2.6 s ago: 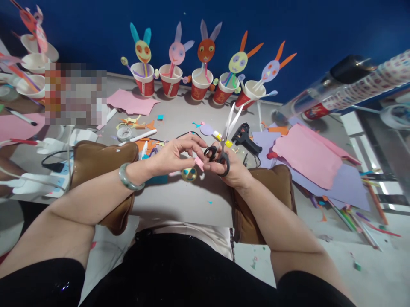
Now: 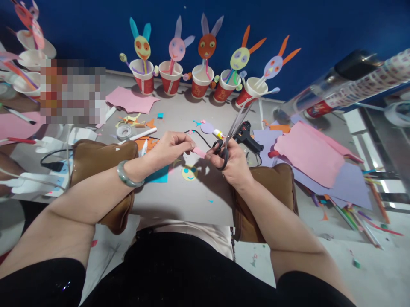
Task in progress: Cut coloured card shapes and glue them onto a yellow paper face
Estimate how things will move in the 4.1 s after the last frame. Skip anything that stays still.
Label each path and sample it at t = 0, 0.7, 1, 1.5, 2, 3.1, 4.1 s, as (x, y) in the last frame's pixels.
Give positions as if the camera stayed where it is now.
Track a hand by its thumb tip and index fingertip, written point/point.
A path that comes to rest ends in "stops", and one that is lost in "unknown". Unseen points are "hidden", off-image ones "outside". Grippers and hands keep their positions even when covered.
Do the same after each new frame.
black-handled scissors: (227, 139) (223, 142) (225, 140) (219, 145) (207, 148) (199, 155) (199, 154)
small pink card piece: (199, 152) (199, 159) (199, 157) (201, 161) (195, 140) (193, 137) (192, 138)
left hand: (194, 145)/(193, 151) (193, 156)/(193, 159) (189, 147)/(189, 150) (202, 163)/(197, 165) (199, 140)/(191, 144) (195, 137)/(189, 142) (191, 138)/(190, 141)
right hand: (202, 156)/(217, 149) (199, 162)/(216, 151) (201, 159)/(218, 150) (197, 166)/(212, 153) (199, 163)/(205, 159) (193, 167)/(204, 166) (192, 166)/(207, 167)

